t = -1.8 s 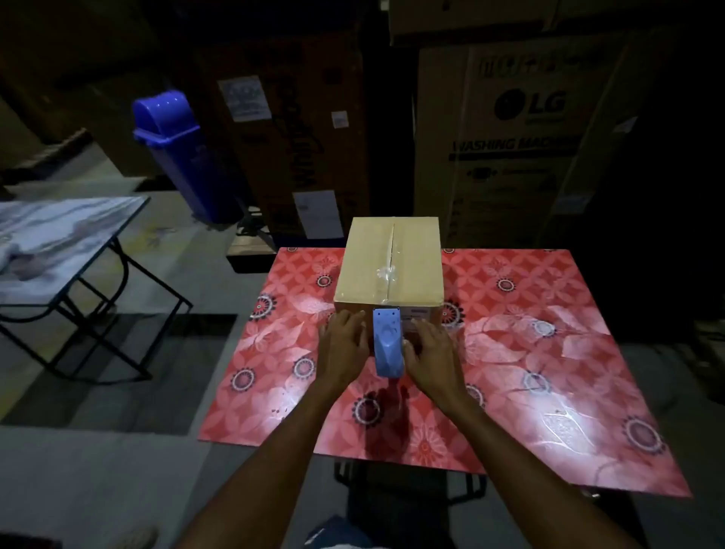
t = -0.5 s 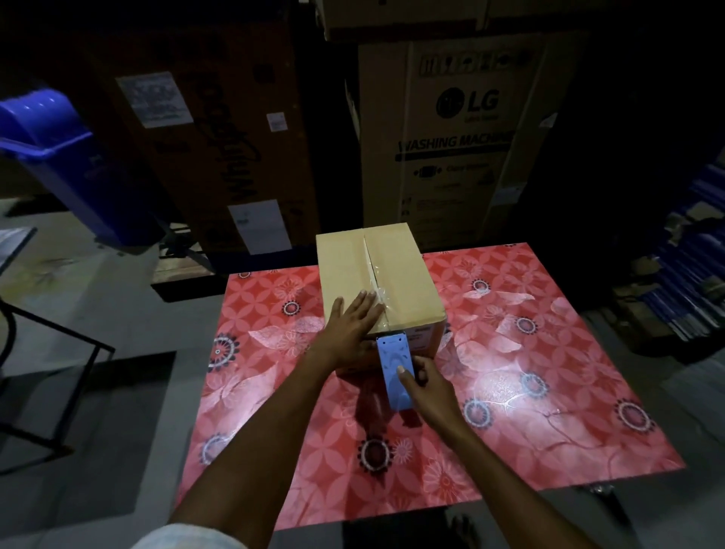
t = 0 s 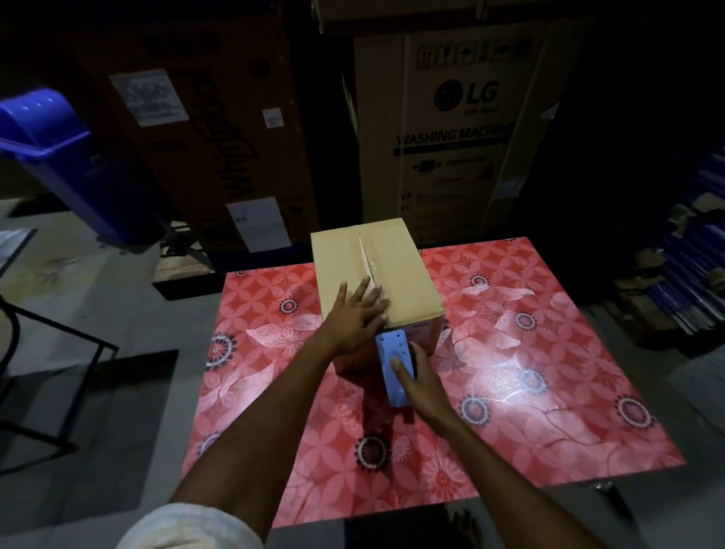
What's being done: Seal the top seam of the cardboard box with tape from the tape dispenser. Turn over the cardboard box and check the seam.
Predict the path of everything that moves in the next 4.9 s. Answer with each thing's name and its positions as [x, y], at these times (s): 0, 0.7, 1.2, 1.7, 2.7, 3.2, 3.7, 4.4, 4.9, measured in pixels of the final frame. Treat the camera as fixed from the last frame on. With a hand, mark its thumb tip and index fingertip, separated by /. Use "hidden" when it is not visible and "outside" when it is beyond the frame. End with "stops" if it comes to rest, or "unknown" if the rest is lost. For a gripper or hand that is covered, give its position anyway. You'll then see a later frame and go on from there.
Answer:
blue tape dispenser with tape roll: [397, 368] [402, 366] [408, 378] [408, 379] [412, 382] [407, 410] [420, 403] [527, 394] [571, 420]
left hand: [382, 314]/[385, 295] [386, 315]/[378, 288] [387, 315]/[378, 289] [387, 317]/[378, 288] [390, 320]/[379, 288] [396, 327]/[378, 288] [389, 333]/[377, 287] [388, 350]/[359, 301] [386, 340]/[356, 305]
right hand: [392, 356]/[402, 341] [401, 357]/[406, 344] [405, 370]/[409, 356] [403, 358]/[398, 359] [405, 353]/[406, 371] [401, 381]/[409, 389] [412, 382]/[414, 377] [485, 401]/[500, 361] [417, 339]/[446, 304]

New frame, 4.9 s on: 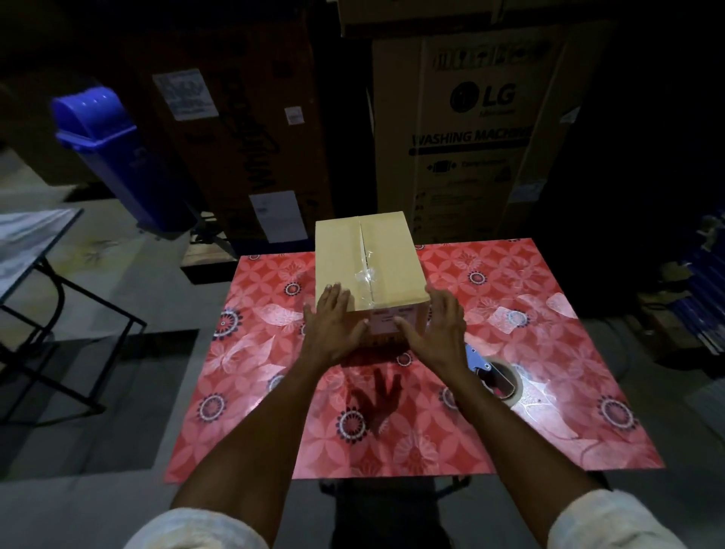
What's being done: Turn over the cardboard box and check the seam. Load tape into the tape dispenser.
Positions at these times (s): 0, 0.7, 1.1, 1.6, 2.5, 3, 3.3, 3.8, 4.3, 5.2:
small cardboard box: [369, 275] [374, 286] [371, 297] [373, 294] [370, 284] [365, 270] [360, 277] [362, 286] stops
left hand: [369, 319]/[345, 285] [343, 252]/[309, 245] [343, 246]/[311, 250] [364, 245]/[312, 245] [357, 237]/[316, 242] [347, 259]/[319, 243] [341, 305]/[320, 289] [328, 336]/[324, 318] [348, 364]/[324, 331] [454, 380]/[461, 394]
right hand: [397, 319]/[428, 290] [392, 252]/[435, 237] [378, 246]/[442, 237] [376, 261]/[445, 229] [371, 236]/[435, 225] [378, 269]/[430, 240] [374, 307]/[420, 278] [403, 339]/[420, 309] [413, 355]/[425, 317] [463, 391]/[483, 368]

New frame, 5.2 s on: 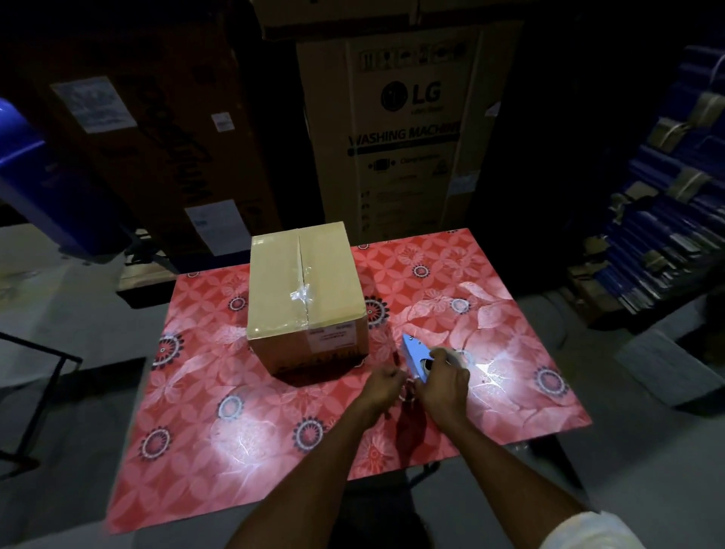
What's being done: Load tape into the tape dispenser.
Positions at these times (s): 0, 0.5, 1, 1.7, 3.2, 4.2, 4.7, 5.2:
blue tape dispenser with tape roll: [433, 363] [415, 350] [431, 335] [393, 349] [378, 353] [322, 319] [282, 260] [274, 224]
left hand: [404, 374]/[410, 388] [418, 352]/[423, 357] [401, 313]/[425, 334] [371, 302]/[400, 309] [368, 300]/[402, 322] [328, 270]/[353, 284] [299, 247]/[320, 248] [285, 218]/[304, 219]
right hand: [414, 384]/[430, 359] [407, 377]/[407, 357] [410, 380]/[406, 361] [389, 300]/[386, 288] [380, 279]/[386, 291] [343, 242]/[340, 246] [311, 216]/[312, 220] [301, 209]/[301, 215]

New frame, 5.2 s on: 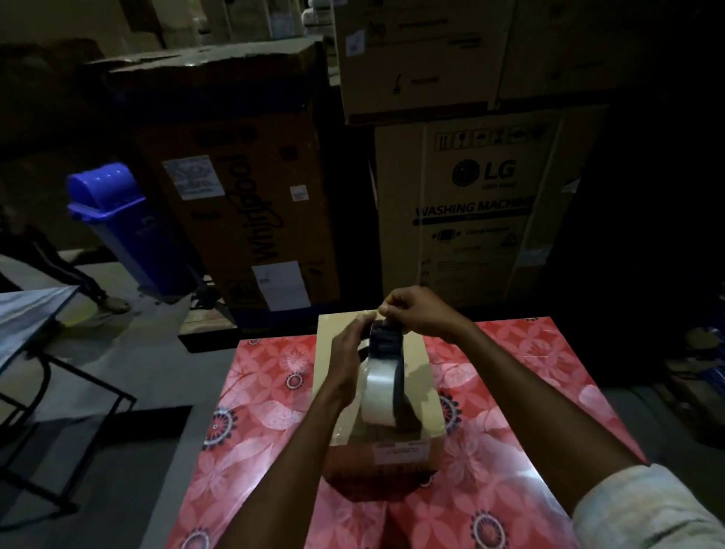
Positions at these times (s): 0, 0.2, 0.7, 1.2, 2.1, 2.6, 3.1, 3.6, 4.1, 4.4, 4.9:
left hand: [365, 316]/[384, 317] [376, 317]/[383, 307] [379, 313]/[385, 313] [378, 309]/[384, 311] [378, 315]/[382, 308] [377, 317]/[380, 311] [378, 304]/[384, 314] [380, 321]/[384, 314] [378, 321]/[382, 317] [376, 324]/[383, 319] [375, 318]/[387, 317]
right hand: [383, 308]/[382, 313] [380, 309]/[381, 311] [390, 306]/[386, 303] [394, 310]/[391, 307] [392, 313]/[387, 306] [394, 315]/[388, 309] [397, 313]/[388, 308] [395, 310]/[389, 300] [405, 324]/[393, 317] [399, 330]/[390, 320] [403, 323]/[397, 316]

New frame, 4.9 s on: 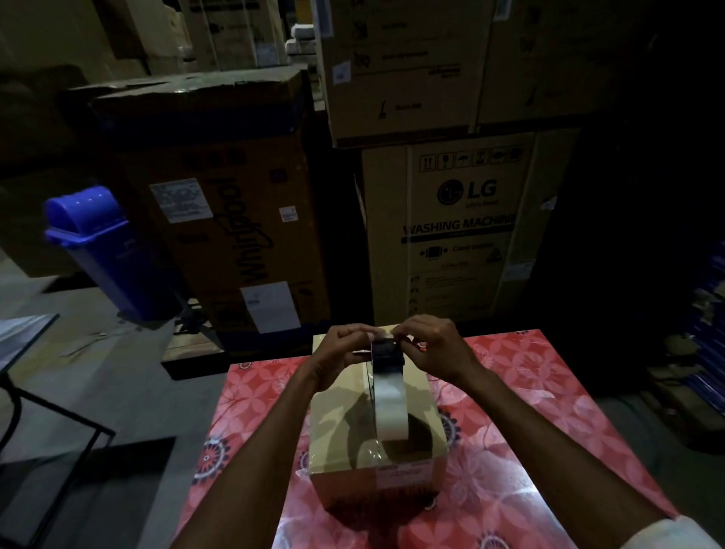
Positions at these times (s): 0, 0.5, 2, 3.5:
blue tape dispenser with tape roll: [390, 389] [386, 391] [386, 389] [490, 421]
left hand: [374, 336]/[384, 335] [379, 334]/[384, 338] [376, 328]/[382, 336] [443, 363]/[452, 370]
right hand: [401, 341]/[395, 334] [402, 344]/[393, 331] [391, 329]/[388, 335] [492, 475]/[491, 404]

